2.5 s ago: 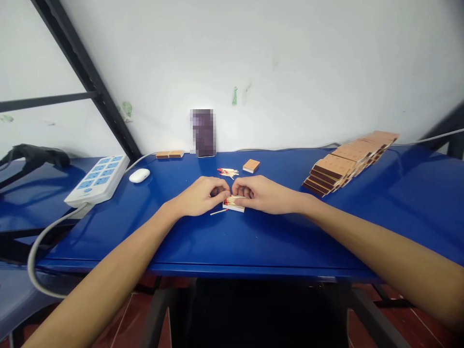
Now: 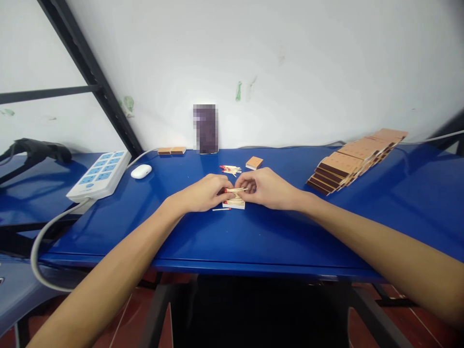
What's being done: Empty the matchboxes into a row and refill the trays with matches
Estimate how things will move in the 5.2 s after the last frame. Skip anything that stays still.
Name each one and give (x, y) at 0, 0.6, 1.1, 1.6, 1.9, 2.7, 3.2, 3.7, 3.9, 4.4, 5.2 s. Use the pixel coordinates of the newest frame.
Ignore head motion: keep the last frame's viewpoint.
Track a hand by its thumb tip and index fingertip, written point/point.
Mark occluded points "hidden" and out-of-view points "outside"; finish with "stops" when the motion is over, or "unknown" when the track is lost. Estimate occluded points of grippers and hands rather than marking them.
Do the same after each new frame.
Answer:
left hand: (237, 195)/(229, 201) (238, 191)/(226, 198) (232, 191)/(226, 199) (234, 190)/(226, 199) (232, 191)/(227, 200) (230, 187)/(230, 194) (232, 184)/(227, 192) (229, 185)/(233, 187) (230, 186)/(234, 187) (231, 183)/(231, 191) (232, 193)/(238, 199)
right hand: (237, 196)/(238, 194) (241, 191)/(243, 184) (242, 197)/(244, 203) (243, 201)/(242, 206) (242, 203)/(242, 204) (237, 188)/(241, 191) (235, 188)/(238, 187) (238, 186)/(236, 188) (238, 187)/(237, 188) (240, 187)/(238, 186) (241, 206)/(242, 195)

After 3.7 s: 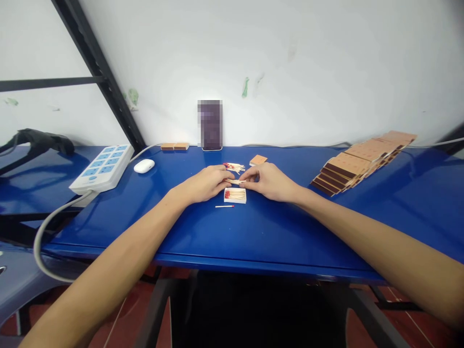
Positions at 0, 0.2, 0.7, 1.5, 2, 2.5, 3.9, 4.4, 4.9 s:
left hand: (231, 183)/(235, 184) (233, 183)/(236, 185) (234, 180)/(233, 188) (234, 191)/(240, 196) (229, 187)/(240, 193) (237, 191)/(240, 193) (237, 191)/(238, 195) (235, 190)/(241, 197) (235, 193)/(239, 202)
right hand: (240, 184)/(238, 186) (240, 185)/(239, 185) (243, 185)/(240, 184) (243, 204)/(244, 193) (245, 200)/(244, 190) (243, 200)/(244, 191) (243, 201)/(245, 195) (242, 203)/(247, 196) (241, 205)/(251, 198)

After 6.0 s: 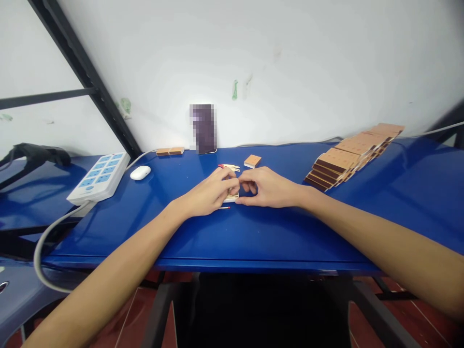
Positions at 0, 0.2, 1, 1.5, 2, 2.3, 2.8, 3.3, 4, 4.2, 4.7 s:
single matchstick: (223, 208) (223, 208) (223, 208) (223, 208) (223, 208) (223, 208) (223, 208) (236, 217) (229, 183) hidden hidden
left hand: (225, 192)/(232, 200) (224, 192)/(232, 201) (222, 185)/(230, 187) (214, 174)/(220, 176) (223, 166)/(222, 171) (223, 179)/(227, 182) (230, 199)/(231, 193) (228, 206)/(235, 199) (218, 182)/(223, 178) (226, 185)/(229, 182) (228, 189)/(231, 185)
right hand: (236, 202)/(245, 195) (236, 203)/(246, 196) (238, 191)/(238, 191) (237, 192)/(236, 194) (241, 188)/(243, 190) (238, 193)/(235, 194) (242, 202)/(242, 205) (247, 213)/(251, 217) (239, 185)/(234, 187) (237, 174)/(230, 174) (233, 187)/(221, 187)

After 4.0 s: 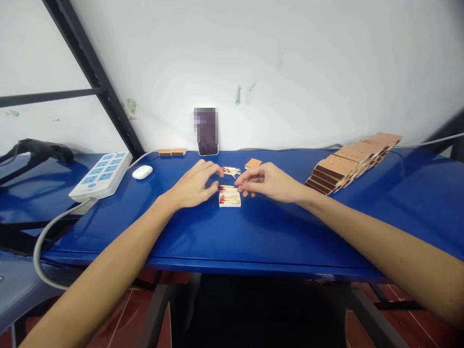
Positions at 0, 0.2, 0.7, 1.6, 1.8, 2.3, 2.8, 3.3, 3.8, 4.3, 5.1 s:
small bunch of matches: (228, 189) (228, 189) (228, 190) (229, 187) (229, 185) (232, 190) (232, 198) stops
left hand: (218, 184)/(223, 180) (226, 188)/(229, 184) (228, 191)/(231, 188) (226, 186)/(226, 188) (226, 184)/(225, 187) (233, 196)/(230, 196) (228, 199)/(231, 193) (232, 209)/(231, 197) (226, 197)/(231, 194) (230, 195)/(233, 195) (223, 186)/(218, 190)
right hand: (239, 188)/(234, 189) (238, 177)/(231, 177) (233, 189)/(222, 189) (235, 188)/(232, 189) (234, 185)/(233, 190) (240, 195)/(241, 198) (240, 199)/(238, 201) (239, 196)/(241, 199) (240, 198)/(238, 200) (234, 199)/(239, 199) (236, 194)/(233, 195)

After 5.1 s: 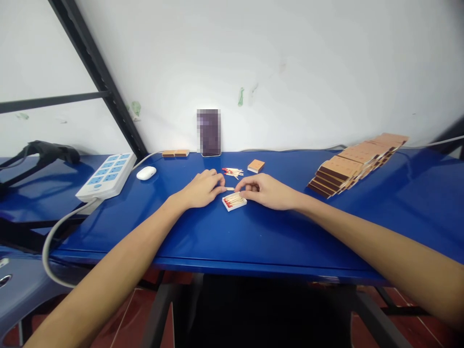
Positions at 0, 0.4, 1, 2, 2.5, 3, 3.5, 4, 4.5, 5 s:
white matchbox tray: (234, 201) (232, 201) (233, 202) (234, 195) (227, 187) (231, 191) hidden hidden hidden hidden
brown matchbox sleeve: (256, 165) (256, 165) (256, 165) (254, 166) (252, 185) (247, 190) (241, 193) (299, 193) (312, 190) (289, 203)
left hand: (226, 187)/(221, 191) (224, 184)/(220, 188) (234, 200)/(228, 201) (235, 203)/(233, 192) (233, 194)/(225, 188) (235, 200)/(236, 191) (240, 202)/(235, 193) (242, 197)/(241, 195) (240, 197)/(239, 199) (240, 204)/(243, 208)
right hand: (239, 195)/(235, 195) (242, 193)/(236, 198) (240, 194)/(240, 196) (259, 176)/(247, 166) (251, 192)/(246, 188) (242, 198)/(240, 190) (236, 200)/(232, 195) (304, 199)/(298, 198) (319, 205)/(307, 199) (307, 221)/(287, 218)

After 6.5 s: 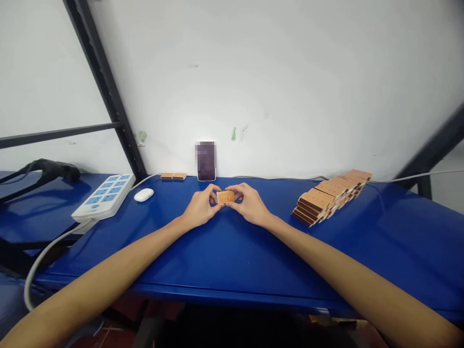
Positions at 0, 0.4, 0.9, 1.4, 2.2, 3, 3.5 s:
white matchbox tray: (220, 197) (222, 201) (224, 189) (240, 182) (241, 184) (241, 184) (225, 173)
brown matchbox sleeve: (226, 196) (229, 198) (230, 192) (245, 189) (246, 191) (246, 191) (227, 182)
left hand: (223, 204)/(221, 194) (223, 204)/(226, 194) (218, 199)/(221, 179) (229, 202)/(237, 194) (231, 200)/(240, 194) (232, 199)/(234, 196) (208, 177)/(216, 175)
right hand: (228, 203)/(224, 191) (230, 202)/(227, 188) (231, 191)/(229, 189) (244, 187)/(246, 188) (246, 189)/(247, 188) (247, 187)/(248, 188) (229, 177)/(229, 182)

